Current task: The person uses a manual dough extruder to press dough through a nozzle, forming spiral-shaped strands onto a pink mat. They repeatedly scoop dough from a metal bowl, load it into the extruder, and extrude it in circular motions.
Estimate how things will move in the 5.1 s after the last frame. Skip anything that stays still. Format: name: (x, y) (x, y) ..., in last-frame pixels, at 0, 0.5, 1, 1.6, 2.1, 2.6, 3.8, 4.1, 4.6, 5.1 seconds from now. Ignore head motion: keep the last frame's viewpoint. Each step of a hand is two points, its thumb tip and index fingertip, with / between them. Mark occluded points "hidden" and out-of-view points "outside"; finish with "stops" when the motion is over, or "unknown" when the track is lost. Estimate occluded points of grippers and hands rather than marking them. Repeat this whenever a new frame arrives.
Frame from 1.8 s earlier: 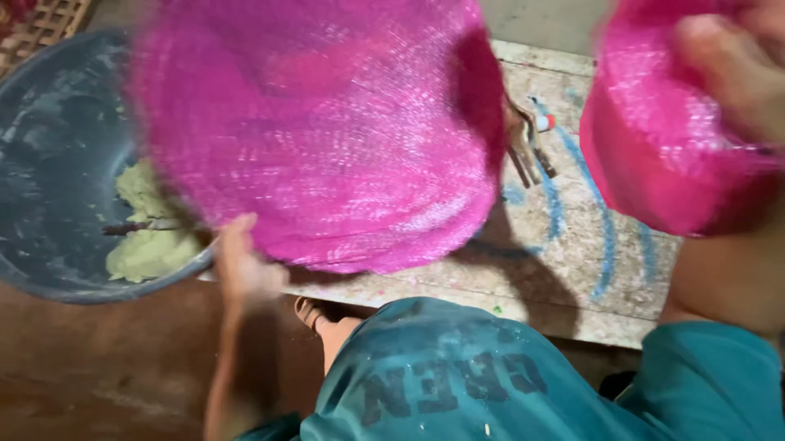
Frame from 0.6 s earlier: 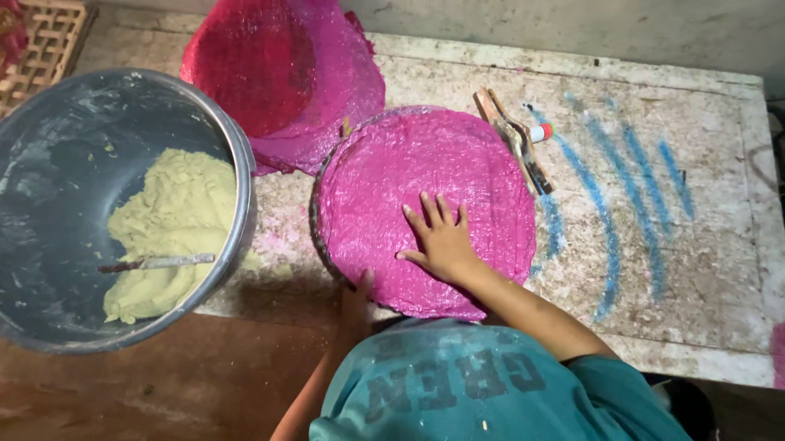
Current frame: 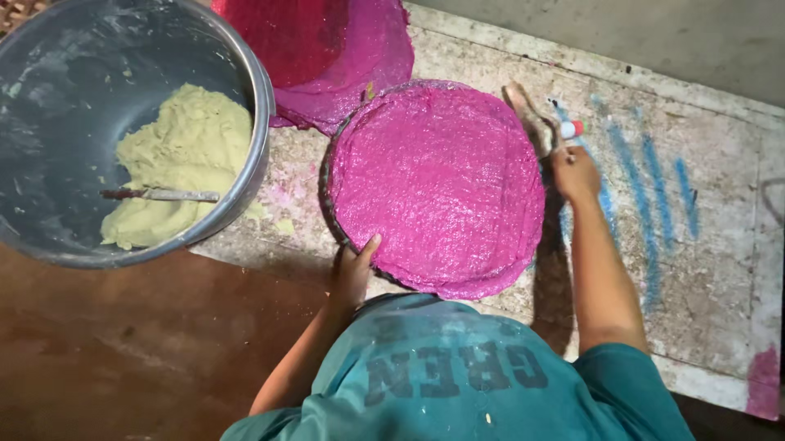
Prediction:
round pink mesh mat: (435, 186) (388, 154) stops
wooden lever dough extruder: (542, 129) (448, 150) (383, 182) (382, 190) (387, 187) (409, 200) (368, 346) (317, 292) (51, 186) (28, 197)
thin metal knife: (159, 194) (159, 194) (159, 194) (159, 194) (159, 194) (159, 194) (159, 194) (159, 194) (159, 194) (40, 220)
round dark-rimmed tray: (328, 202) (331, 248) (331, 248) (331, 248) (331, 248) (331, 248) (331, 248) (331, 248) hidden hidden
left hand: (376, 238)/(376, 229) (312, 136)/(330, 108) (280, 127)/(295, 141) (278, 136)/(289, 155) (285, 128)/(294, 148) (326, 184)/(353, 195) (346, 314)/(353, 298) (266, 321)/(273, 313) (16, 237)/(39, 226) outside
right hand: (553, 153)/(571, 148) (490, 188)/(483, 195) (399, 187)/(418, 208) (398, 187)/(415, 211) (403, 184)/(418, 202) (437, 204)/(443, 222) (389, 356)/(401, 307) (359, 307)/(371, 302) outside (128, 226)/(113, 218)

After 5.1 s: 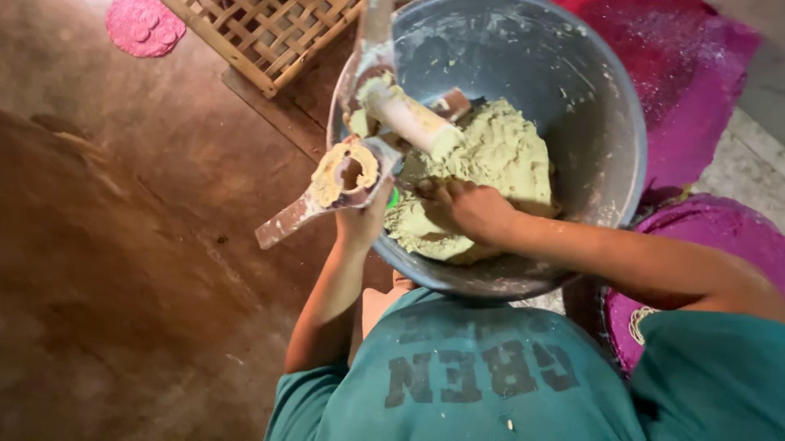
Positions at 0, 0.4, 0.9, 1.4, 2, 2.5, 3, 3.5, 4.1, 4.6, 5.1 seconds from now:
wooden lever dough extruder: (365, 141) (362, 154) (363, 137) (372, 136) (373, 154) (369, 140) (375, 155) (371, 144) (457, 188) (455, 177) (436, 172)
thin metal knife: (417, 187) (486, 110) (525, 85) (525, 85) (525, 85) (531, 110) (439, 203) (478, 275) (553, 210) (554, 240) (551, 215)
left hand: (386, 179)/(370, 154) (387, 186)/(358, 153) (391, 173)/(375, 149) (397, 171)/(367, 138) (395, 186)/(384, 165) (390, 174)/(384, 164) (399, 187)/(390, 172) (398, 174)/(390, 162) (476, 216)/(471, 154) (459, 208)/(465, 157) (445, 185)/(448, 136)
right hand: (447, 217)/(435, 202) (518, 122)/(516, 112) (408, 153)/(407, 156) (453, 178)/(444, 179) (421, 248)/(409, 221) (551, 152)/(553, 130) (476, 197)/(470, 191) (522, 273)/(483, 246) (570, 198)/(551, 180) (551, 224)/(538, 205) (592, 206)/(561, 189)

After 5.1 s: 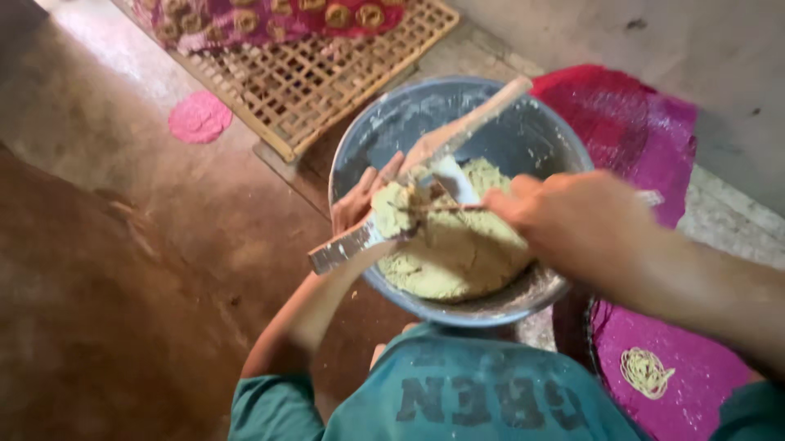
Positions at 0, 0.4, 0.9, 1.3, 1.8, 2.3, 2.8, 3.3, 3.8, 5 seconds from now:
wooden lever dough extruder: (402, 198) (386, 193) (387, 165) (384, 142) (395, 130) (376, 109) (435, 120) (496, 216) (700, 424) (743, 378)
thin metal knife: (460, 208) (450, 189) (492, 188) (435, 234) (440, 216) (470, 199) (448, 234) stops
left hand: (412, 211)/(409, 167) (399, 201)/(396, 156) (404, 184)/(388, 141) (406, 165)/(371, 117) (410, 163)/(358, 96) (384, 129)/(373, 91) (408, 123)/(413, 78) (478, 260)/(489, 241) (662, 434)/(675, 409) (673, 289)/(674, 269)
right hand: (526, 221)/(500, 207) (545, 216)/(512, 184) (533, 214)/(507, 182) (471, 256)/(453, 221) (473, 242)/(460, 207) (498, 230)/(478, 200) (439, 191)/(432, 166) (584, 215)/(582, 154) outside outside

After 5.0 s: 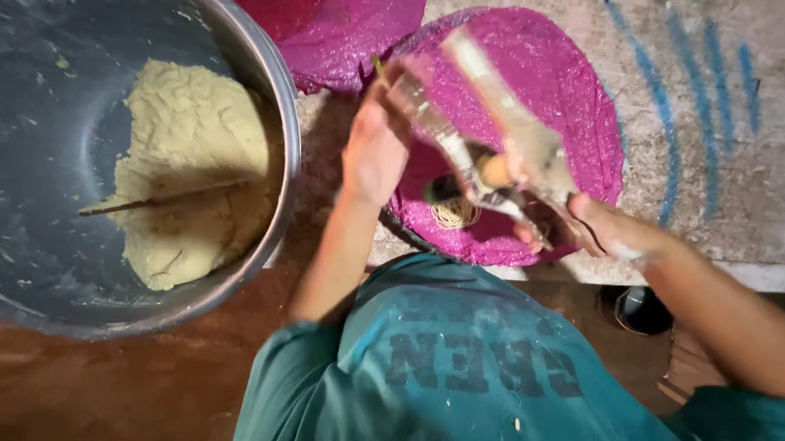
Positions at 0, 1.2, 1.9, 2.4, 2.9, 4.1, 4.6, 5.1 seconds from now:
round pink mesh mat: (527, 110) (527, 110) (527, 110) (527, 110) (478, 157) (500, 159) stops
wooden lever dough extruder: (503, 165) (468, 136) (481, 152) (536, 130) (555, 137) (436, 110) (433, 108) (468, 89)
left hand: (387, 123)/(398, 76) (357, 58)/(383, 61) (372, 107)/(409, 111) (436, 167)/(439, 119) (390, 152)/(334, 119) (299, 22)/(341, 49) (305, 19)/(345, 46) (387, 63)/(412, 82)
right hand: (580, 202)/(523, 224) (534, 155)/(533, 194) (543, 177)/(521, 215) (591, 160)/(535, 178) (613, 173)/(544, 195) (484, 117)/(489, 154) (484, 115)/(492, 155) (522, 111)/(516, 138)

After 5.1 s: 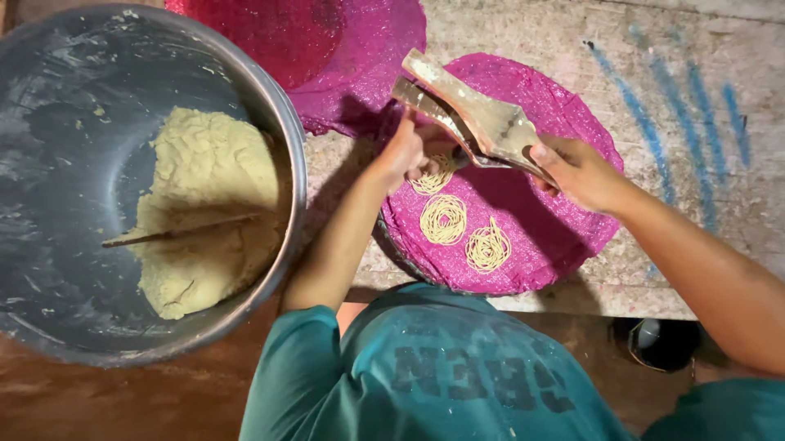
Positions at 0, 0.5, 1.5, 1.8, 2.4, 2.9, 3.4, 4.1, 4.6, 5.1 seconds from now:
wooden lever dough extruder: (485, 125) (512, 106) (476, 83) (505, 77) (496, 50) (508, 82) (487, 419) (267, 298) (78, 349) (63, 296)
spiral of dough strands: hidden hidden (460, 131) (460, 131) (460, 131) (460, 131) (460, 131) (442, 118) (483, 88) (198, 178)
left hand: (408, 99)/(431, 115) (434, 110)/(433, 96) outside/(411, 20) outside/(432, 20) (444, 74)/(455, 66) (499, 141)/(503, 89) (400, 303)/(397, 257) (303, 337)/(308, 298) (133, 381)/(158, 367) (98, 307)/(23, 288)
right hand: (536, 147)/(530, 172) (559, 136)/(541, 164) (522, 94)/(526, 134) (545, 83)/(552, 119) (544, 72)/(543, 102) (591, 183)/(589, 132) outside (445, 160)/(426, 131) (478, 118)/(482, 103) (191, 301)/(93, 285)

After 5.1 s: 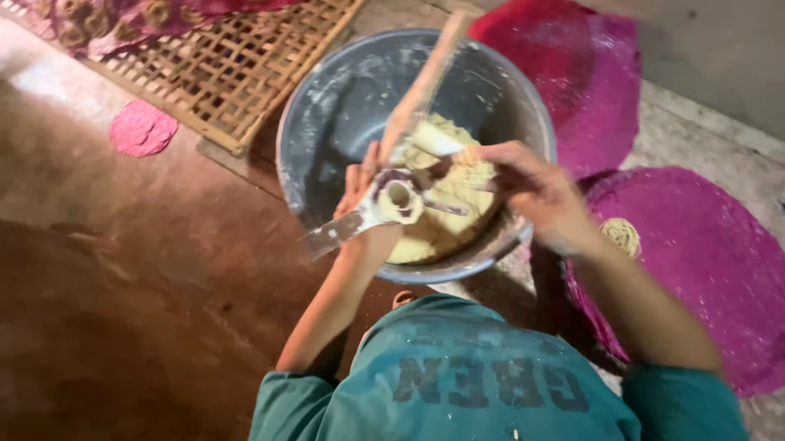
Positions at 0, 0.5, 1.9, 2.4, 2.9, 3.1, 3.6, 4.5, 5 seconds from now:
wooden lever dough extruder: (399, 178) (326, 169) (322, 162) (384, 160) (411, 207) (396, 193) (399, 195) (360, 156) (363, 134)
thin metal knife: (444, 207) (396, 193) (441, 222) (427, 148) (449, 207) (450, 191) (451, 194) (454, 152) (437, 145)
left hand: (403, 198)/(391, 159) (348, 180)/(319, 142) (344, 177)/(317, 141) (403, 183)/(387, 148) (425, 228)/(414, 193) (410, 210)/(402, 170) (409, 208)/(402, 161) (383, 173)/(357, 131) (386, 154)/(355, 108)
right hand: (516, 209)/(484, 165) (428, 206)/(421, 192) (466, 219)/(454, 216) (457, 156)/(453, 146) (473, 225)/(466, 213) (523, 198)/(516, 193) (515, 208)/(508, 203) (516, 181)/(498, 151) (464, 182)/(453, 153)

